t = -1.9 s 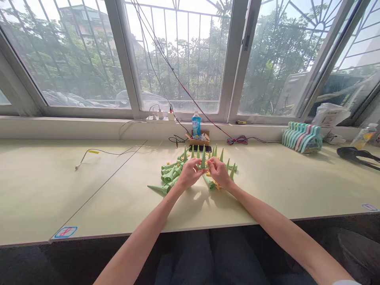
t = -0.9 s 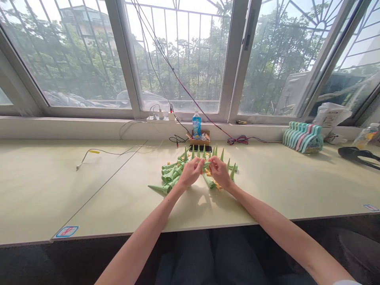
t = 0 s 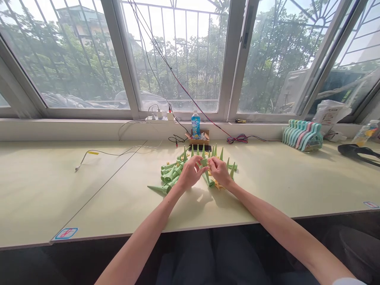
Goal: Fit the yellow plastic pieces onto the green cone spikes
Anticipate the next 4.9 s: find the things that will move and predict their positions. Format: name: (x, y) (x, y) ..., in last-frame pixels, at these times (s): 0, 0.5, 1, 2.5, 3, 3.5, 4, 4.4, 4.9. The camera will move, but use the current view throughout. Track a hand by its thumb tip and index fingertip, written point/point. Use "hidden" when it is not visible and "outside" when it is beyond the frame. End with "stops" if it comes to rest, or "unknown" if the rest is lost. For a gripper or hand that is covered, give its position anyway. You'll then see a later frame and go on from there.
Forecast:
left hand: (209, 166)/(204, 162) (199, 154)/(201, 174) (200, 155)/(205, 179) (209, 166)/(206, 168) (207, 167)/(207, 164) (203, 165)/(207, 161) (204, 159)/(205, 163) (206, 163)/(203, 159) (206, 166)/(206, 158)

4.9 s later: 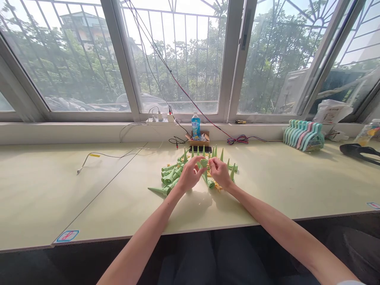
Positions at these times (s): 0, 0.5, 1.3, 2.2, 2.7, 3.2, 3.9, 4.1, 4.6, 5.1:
left hand: (207, 167)/(206, 160) (205, 161)/(203, 158) (202, 157)/(207, 174) (209, 169)/(208, 166) (205, 167)/(205, 160) (206, 162)/(206, 162) (208, 167)/(204, 157) (203, 159)/(202, 158) (199, 155)/(208, 176) (203, 158)/(209, 173)

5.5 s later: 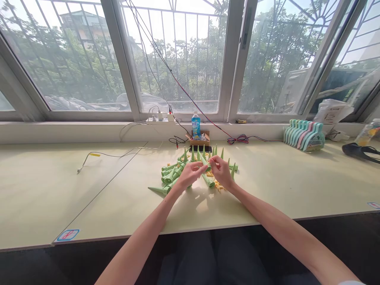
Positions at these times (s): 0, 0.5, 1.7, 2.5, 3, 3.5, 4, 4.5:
left hand: (209, 166)/(204, 174) (206, 169)/(209, 163) (209, 167)/(205, 162) (199, 156)/(203, 172) (202, 158)/(208, 174) (209, 166)/(204, 173) (210, 171)/(208, 169) (205, 170)/(211, 162)

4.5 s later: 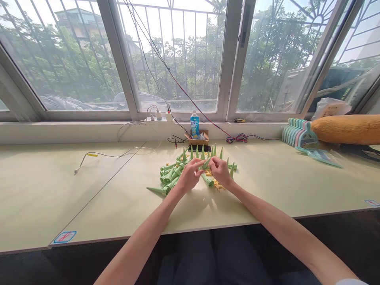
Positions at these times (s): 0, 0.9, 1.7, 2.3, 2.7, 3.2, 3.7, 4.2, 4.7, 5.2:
green cone spike: (205, 165) (204, 161) (205, 162) (202, 158) (203, 158) (202, 157) (202, 158) (202, 158) (198, 158) (198, 161)
left hand: (204, 170)/(210, 162) (206, 167)/(201, 176) (207, 167)/(204, 174) (205, 164)/(203, 169) (204, 163)/(201, 172) (204, 163)/(200, 172) (203, 163)/(199, 172) (203, 164)/(199, 173) (200, 166)/(198, 169) (198, 169)/(195, 172)
right hand: (209, 160)/(211, 167) (207, 161)/(208, 168) (207, 161)/(209, 168) (204, 163)/(206, 168) (200, 167)/(205, 170) (200, 169)/(206, 173) (200, 169)/(205, 173) (199, 169)/(204, 172) (207, 160)/(207, 166) (207, 164)/(206, 168)

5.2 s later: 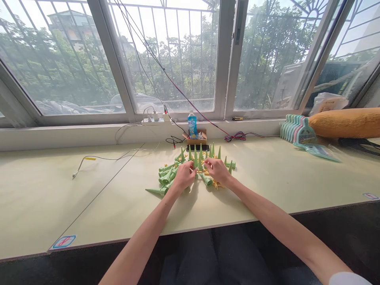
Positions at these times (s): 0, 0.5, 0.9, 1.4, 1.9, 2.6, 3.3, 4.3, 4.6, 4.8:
green cone spike: (196, 161) (195, 172) (195, 172) hidden hidden hidden hidden hidden hidden hidden
left hand: (197, 169)/(194, 172) (193, 157)/(193, 159) (197, 160)/(196, 167) (200, 164)/(198, 171) (201, 165)/(201, 170) (206, 170)/(204, 168) (202, 169)/(202, 168) (199, 163)/(203, 167) stops
right hand: (205, 164)/(205, 167) (206, 169)/(202, 168) (206, 171)/(203, 172) (205, 171)/(201, 171) (204, 163)/(201, 164) (203, 162)/(201, 161) stops

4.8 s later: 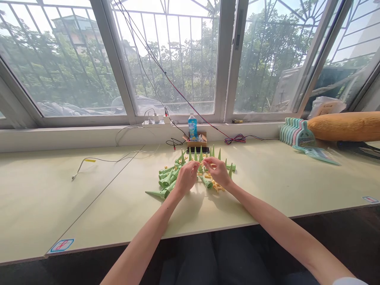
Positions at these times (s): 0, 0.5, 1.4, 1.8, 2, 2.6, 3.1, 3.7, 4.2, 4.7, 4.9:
left hand: (198, 165)/(201, 167) (196, 163)/(194, 161) (194, 165)/(192, 171) stops
right hand: (204, 162)/(202, 163) (206, 160)/(204, 162) (205, 162)/(204, 164) (203, 164)/(203, 166) (203, 165)/(202, 167) (202, 166)/(202, 168) (202, 166)/(201, 169) (201, 166)/(201, 169) (201, 165)/(201, 170) (200, 169)/(199, 169) (199, 169)/(200, 168)

